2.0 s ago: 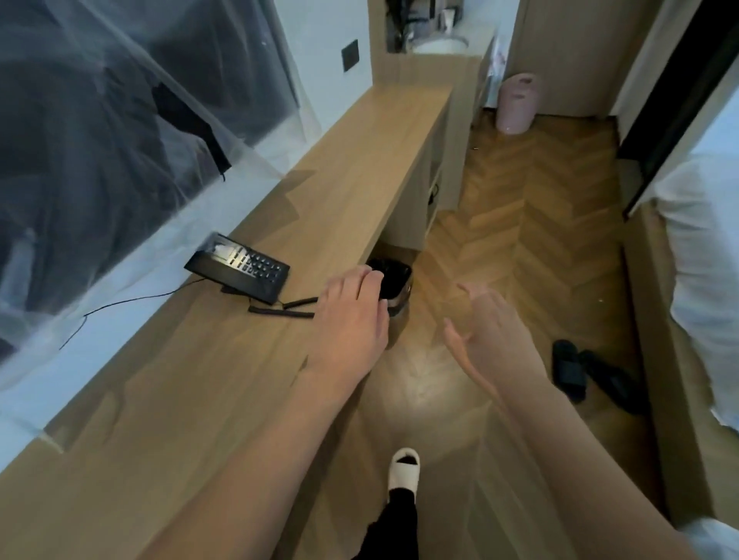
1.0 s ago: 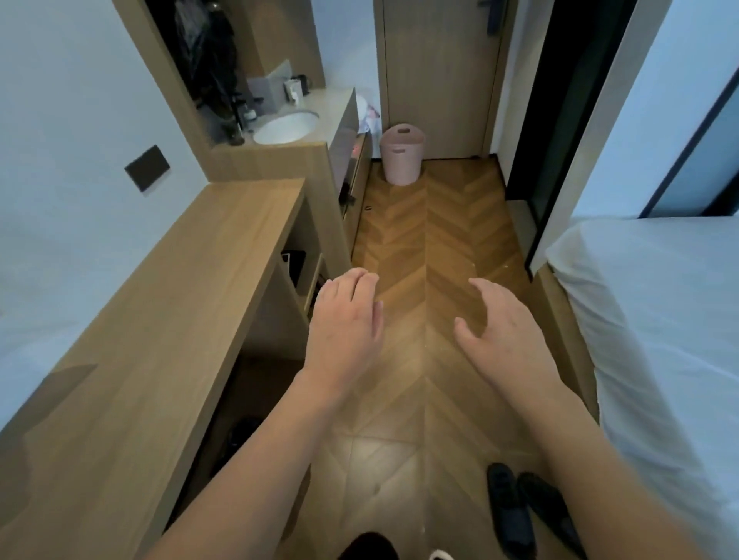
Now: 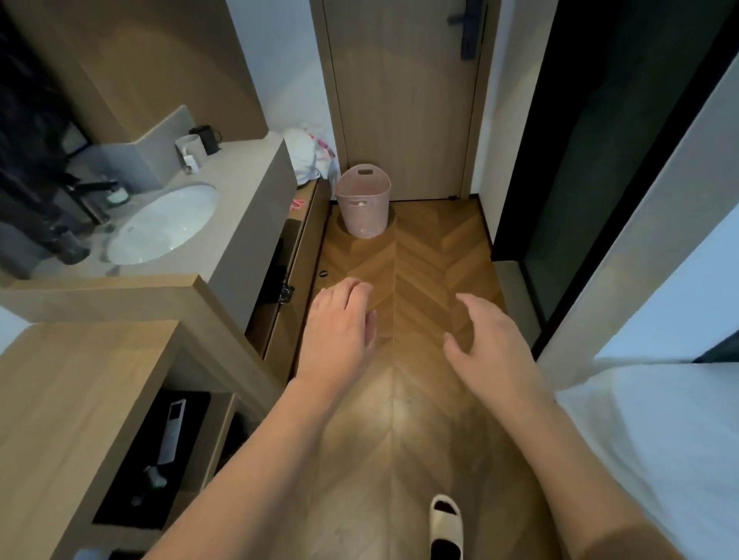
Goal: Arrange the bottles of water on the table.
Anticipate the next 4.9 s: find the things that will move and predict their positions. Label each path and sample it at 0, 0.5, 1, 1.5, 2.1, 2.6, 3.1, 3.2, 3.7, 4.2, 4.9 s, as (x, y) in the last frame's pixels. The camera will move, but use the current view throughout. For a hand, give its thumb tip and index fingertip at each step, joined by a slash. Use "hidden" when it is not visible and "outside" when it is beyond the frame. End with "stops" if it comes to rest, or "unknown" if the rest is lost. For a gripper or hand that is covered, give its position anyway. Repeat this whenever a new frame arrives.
water bottle with white and green cap: hidden hidden (362, 204) (362, 204) (362, 204) (362, 204) (361, 203) (361, 203) (354, 174) (345, 83) (332, 73)
water bottle with blue label: hidden hidden (374, 198) (374, 198) (374, 198) (374, 198) (372, 201) (371, 199) (369, 169) (362, 85) (345, 73)
left hand: (370, 313)/(368, 291) (383, 175)/(379, 165) (381, 116)/(378, 108) (368, 81)/(364, 77) (351, 80)/(348, 79) (349, 126)/(344, 129) (364, 202)/(360, 203) (363, 203)/(360, 204) (357, 174)/(351, 173) (343, 82)/(339, 84) (327, 69)/(323, 75)
right hand: (443, 333)/(457, 291) (430, 177)/(435, 156) (416, 113)/(420, 101) (399, 77)/(401, 68) (373, 73)/(373, 71) (365, 127)/(362, 127) (373, 198)/(374, 202) (374, 197)/(374, 200) (368, 169)/(368, 170) (357, 84)/(357, 85) (341, 73)/(339, 72)

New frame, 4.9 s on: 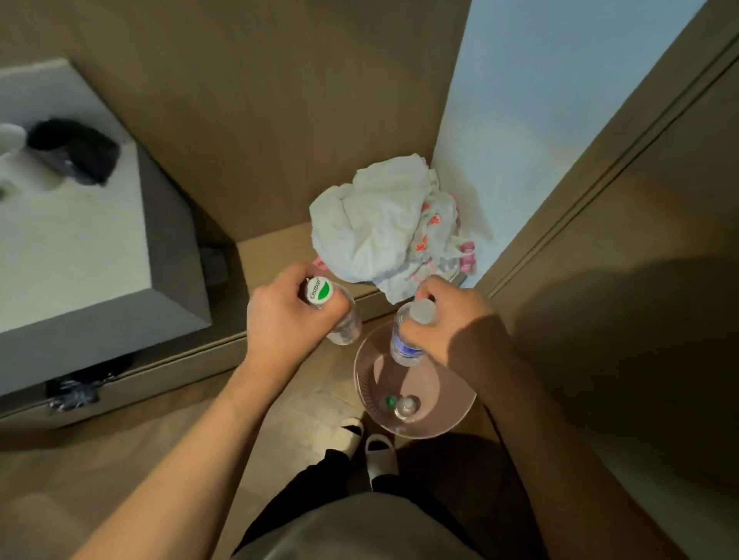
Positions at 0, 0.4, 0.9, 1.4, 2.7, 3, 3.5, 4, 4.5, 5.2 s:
water bottle with white and green cap: (337, 316) (109, 405) outside outside hidden hidden hidden hidden hidden hidden
water bottle with blue label: (410, 336) (210, 363) outside outside hidden hidden hidden hidden hidden hidden
left hand: (342, 290)/(325, 283) (101, 364)/(80, 368) outside outside unknown
right hand: (401, 322)/(418, 308) (203, 353)/(211, 329) outside outside unknown

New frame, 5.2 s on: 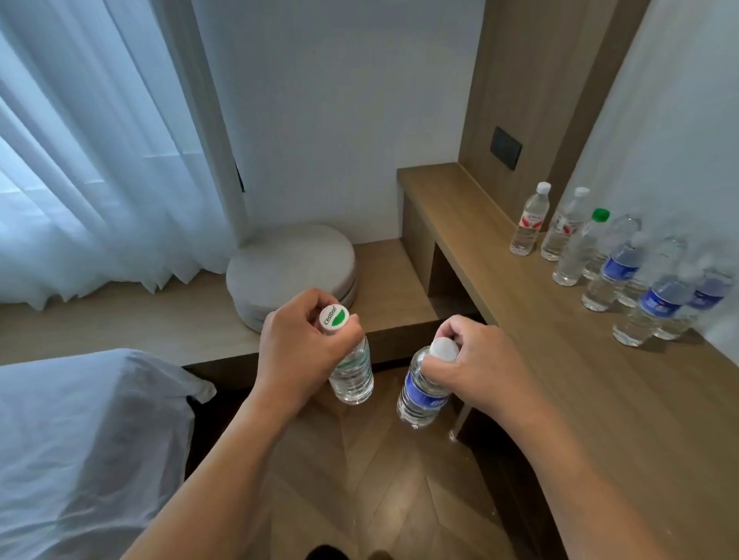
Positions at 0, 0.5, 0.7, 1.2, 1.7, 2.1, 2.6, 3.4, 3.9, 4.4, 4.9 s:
water bottle with white and green cap: (348, 363) (347, 217) (366, 188) (419, 159) (463, 155) (477, 175) (476, 176) (475, 158) hidden hidden hidden
water bottle with blue label: (425, 387) (395, 225) (406, 195) (456, 171) (485, 172) (493, 178) (491, 177) (490, 172) hidden hidden hidden
left hand: (358, 319)/(344, 317) (363, 195)/(356, 191) (379, 172)/(374, 168) (428, 147)/(424, 145) (475, 156)/(471, 153) (490, 175)/(485, 176) (487, 179)/(483, 177) (560, 213)/(581, 204) (608, 487)/(671, 514) outside unknown
right hand: (422, 359)/(437, 351) (406, 220)/(416, 218) (417, 195)/(426, 193) (461, 174)/(469, 174) (494, 179)/(502, 181) (498, 185)/(504, 188) (493, 185)/(503, 188) (557, 240)/(592, 245) (547, 556)/outside unknown

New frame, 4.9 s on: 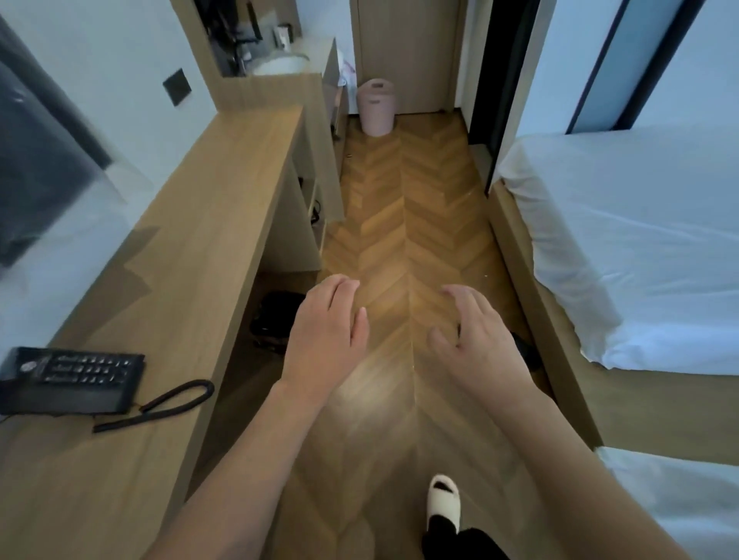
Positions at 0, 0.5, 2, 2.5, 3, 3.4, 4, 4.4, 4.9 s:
left hand: (360, 308)/(353, 285) (422, 155)/(417, 144) (438, 31)/(437, 26) (434, 16)/(432, 12) outside outside outside outside outside
right hand: (433, 326)/(442, 289) (470, 166)/(475, 146) (463, 30)/(467, 22) (454, 15)/(459, 10) outside outside outside outside outside

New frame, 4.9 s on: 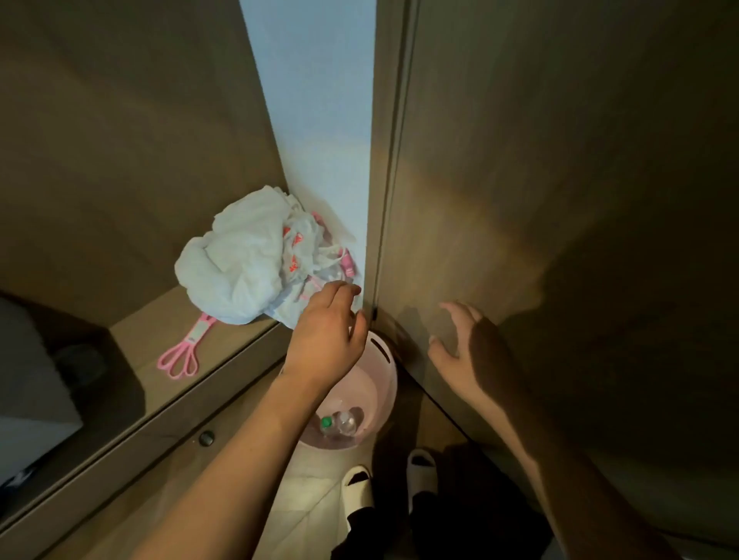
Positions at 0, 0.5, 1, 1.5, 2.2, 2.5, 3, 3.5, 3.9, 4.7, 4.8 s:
clear water bottle with green cap: (329, 424) (329, 424) (328, 409) (321, 408) (261, 387) (166, 493) outside hidden hidden hidden hidden
clear ribbed water bottle with white cap: (349, 423) (349, 423) (345, 421) (343, 413) (307, 355) (252, 414) outside outside hidden hidden hidden
left hand: (360, 313)/(357, 292) (297, 345)/(290, 335) (332, 409)/(325, 404) (318, 406)/(313, 401) (256, 381)/(237, 384) (152, 469)/(128, 474) outside unknown
right hand: (430, 333)/(440, 295) (348, 338)/(345, 316) (342, 410)/(343, 404) (332, 408)/(332, 395) (288, 353)/(291, 335) (206, 419)/(209, 400) outside unknown

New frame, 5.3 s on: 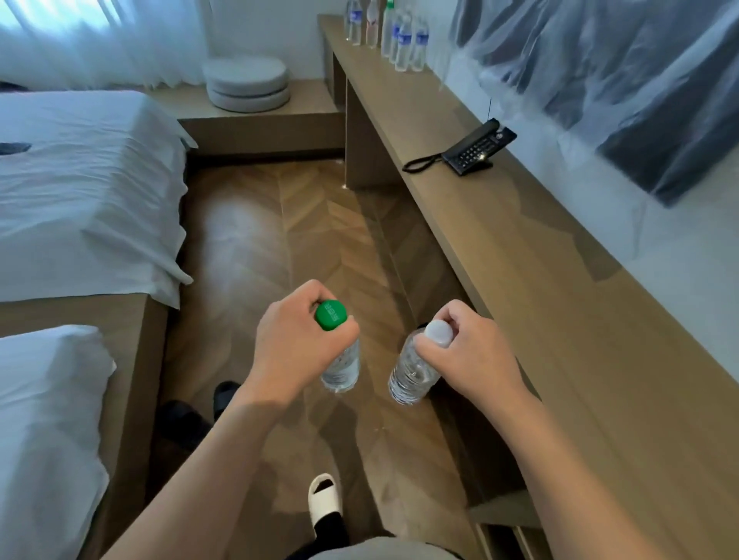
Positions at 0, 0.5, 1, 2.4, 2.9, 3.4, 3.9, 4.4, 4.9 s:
clear water bottle with green cap: (338, 354) (276, 192) (248, 98) outside outside outside outside (366, 4) outside
clear ribbed water bottle with white cap: (417, 366) (339, 208) (297, 106) (285, 14) outside outside outside (373, 12) (372, 10)
left hand: (349, 321)/(333, 317) (286, 174)/(274, 170) (254, 88)/(245, 82) outside outside outside outside (374, 10)/(373, 6) outside
right hand: (421, 340)/(438, 335) (343, 195)/(356, 193) (300, 100)/(312, 99) (289, 13)/(295, 12) outside/(318, 0) outside (371, 3)/(375, 2) (378, 15)/(382, 15) outside/(393, 3)

